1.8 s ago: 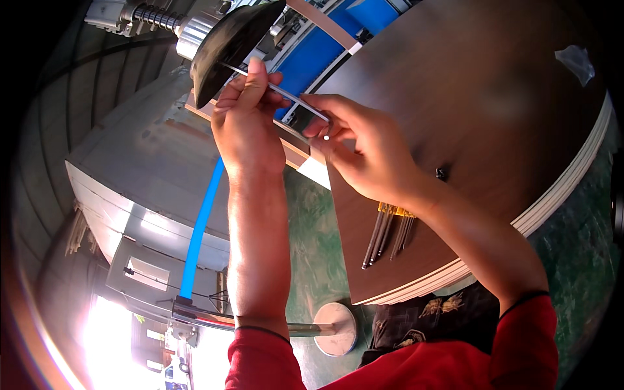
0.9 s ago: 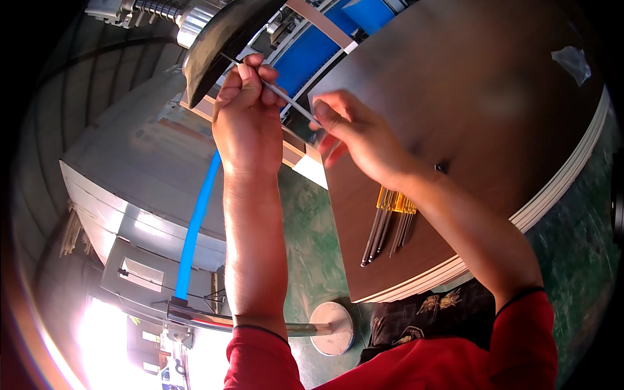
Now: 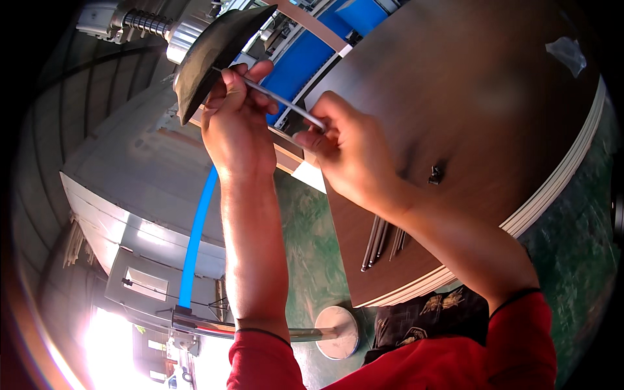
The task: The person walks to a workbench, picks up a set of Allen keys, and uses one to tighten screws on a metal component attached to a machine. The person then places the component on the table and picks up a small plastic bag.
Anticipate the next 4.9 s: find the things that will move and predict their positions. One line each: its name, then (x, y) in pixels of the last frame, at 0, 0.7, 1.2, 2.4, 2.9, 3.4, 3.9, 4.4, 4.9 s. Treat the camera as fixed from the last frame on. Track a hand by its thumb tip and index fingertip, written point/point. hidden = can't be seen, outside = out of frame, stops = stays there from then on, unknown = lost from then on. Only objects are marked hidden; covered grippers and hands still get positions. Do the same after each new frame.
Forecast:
large silver Allen key: (280, 99) (277, 95) (279, 108) (298, 108) (304, 107) (297, 96) (295, 101) (284, 93) (264, 91)
worn dark suction cup: (215, 57) (215, 57) (215, 57) (239, 67) (235, 69) (222, 67) (220, 68) (214, 64) (201, 65)
left hand: (228, 72)/(239, 69) (228, 69)/(241, 62) (228, 72)/(237, 66) (249, 81)/(255, 70) (251, 79)/(259, 77) (230, 70)/(233, 55) (227, 67)/(230, 49) (213, 68)/(230, 43) (190, 78)/(218, 50)
right hand: (304, 135)/(307, 126) (314, 133)/(304, 96) (300, 138)/(300, 132) (313, 109)/(304, 124) (318, 113)/(306, 125) (321, 120)/(324, 114) (327, 106)/(312, 110) (316, 128)/(307, 123) (301, 122)/(296, 125)

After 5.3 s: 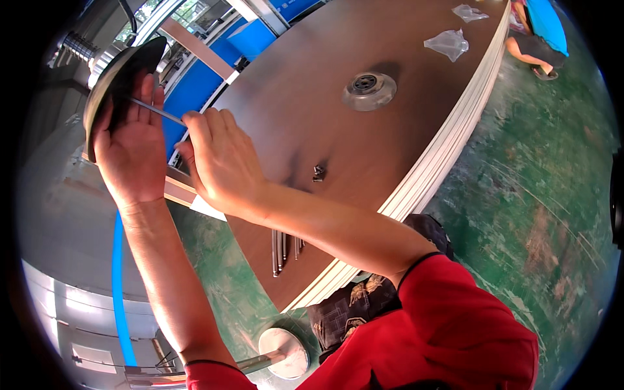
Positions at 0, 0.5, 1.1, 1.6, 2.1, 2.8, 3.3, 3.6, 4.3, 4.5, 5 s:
large silver Allen key: (162, 113) (162, 104) (172, 117) (172, 110) (200, 93) (322, 148) (355, 156) (354, 162) (358, 143) (360, 135) (351, 128)
worn dark suction cup: (119, 91) (113, 92) (124, 90) (131, 93) (167, 75) (291, 116) (264, 135) (264, 158) (276, 172) (275, 168) (278, 149)
small black screw: hidden hidden hidden hidden hidden hidden (331, 141) (335, 162) (333, 149) stops
left hand: (104, 105)/(125, 77) (109, 95)/(130, 70) (112, 106)/(129, 77) (117, 110)/(131, 79) (143, 91)/(156, 67) (274, 127)/(279, 110) (252, 147)/(253, 127) (266, 163)/(261, 148) (248, 169)/(257, 169) (250, 165)/(254, 165) (258, 141)/(262, 134)
right hand: (192, 143)/(193, 124) (188, 127)/(198, 123) (192, 116)/(189, 136) (192, 124)/(196, 122) (209, 115)/(203, 111) (324, 152)/(319, 157) (371, 163)/(371, 167) (376, 160)/(375, 160) (380, 139)/(379, 138) (379, 135)/(381, 134) (374, 132)/(374, 130)

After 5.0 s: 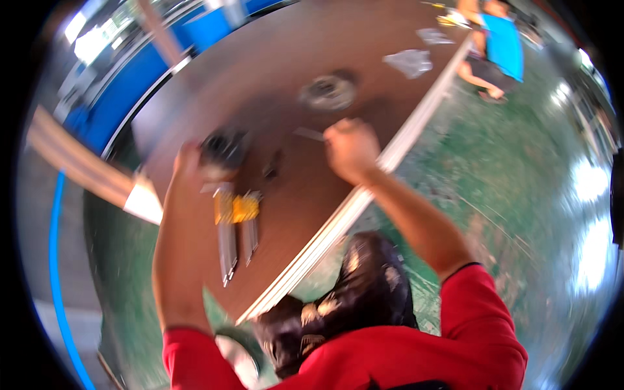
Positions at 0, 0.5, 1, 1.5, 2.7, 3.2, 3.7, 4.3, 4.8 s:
worn dark suction cup: (222, 150) (238, 147) stops
white suction cup in a clear plastic bag: hidden hidden (466, 9) (466, 9) (462, 10) outside hidden hidden hidden
left hand: (202, 139)/(206, 131) (244, 199)/(247, 197) (452, 140)/(439, 139) (514, 60)/(503, 62) (494, 23)/(490, 26) (487, 5)/(483, 8) outside unknown
right hand: (337, 142)/(336, 140) (414, 237)/(419, 225) (522, 266)/(520, 270) (531, 114)/(531, 118) (456, 19)/(455, 19) outside outside (548, 15)/(542, 11) unknown

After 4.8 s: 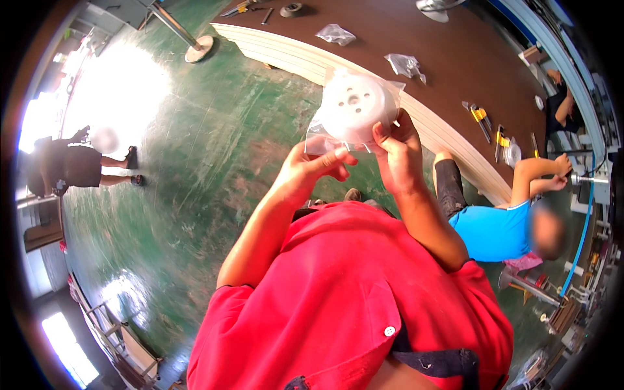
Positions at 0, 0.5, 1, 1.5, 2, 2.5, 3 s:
white suction cup in a clear plastic bag: (355, 107) (201, 136) (141, 172) (139, 193) (143, 201) (137, 177) (143, 182)
left hand: (342, 149)/(346, 150) (206, 140)/(217, 150) (157, 181)/(157, 181) (161, 164)/(168, 170) (170, 179)/(172, 180) (167, 160)/(172, 161) (169, 157)/(174, 157)
right hand: (375, 121)/(378, 112) (247, 149)/(248, 126) (223, 166)/(227, 169) (228, 119)/(230, 121) (209, 127)/(214, 126) (209, 93)/(214, 94) (216, 96)/(220, 98)

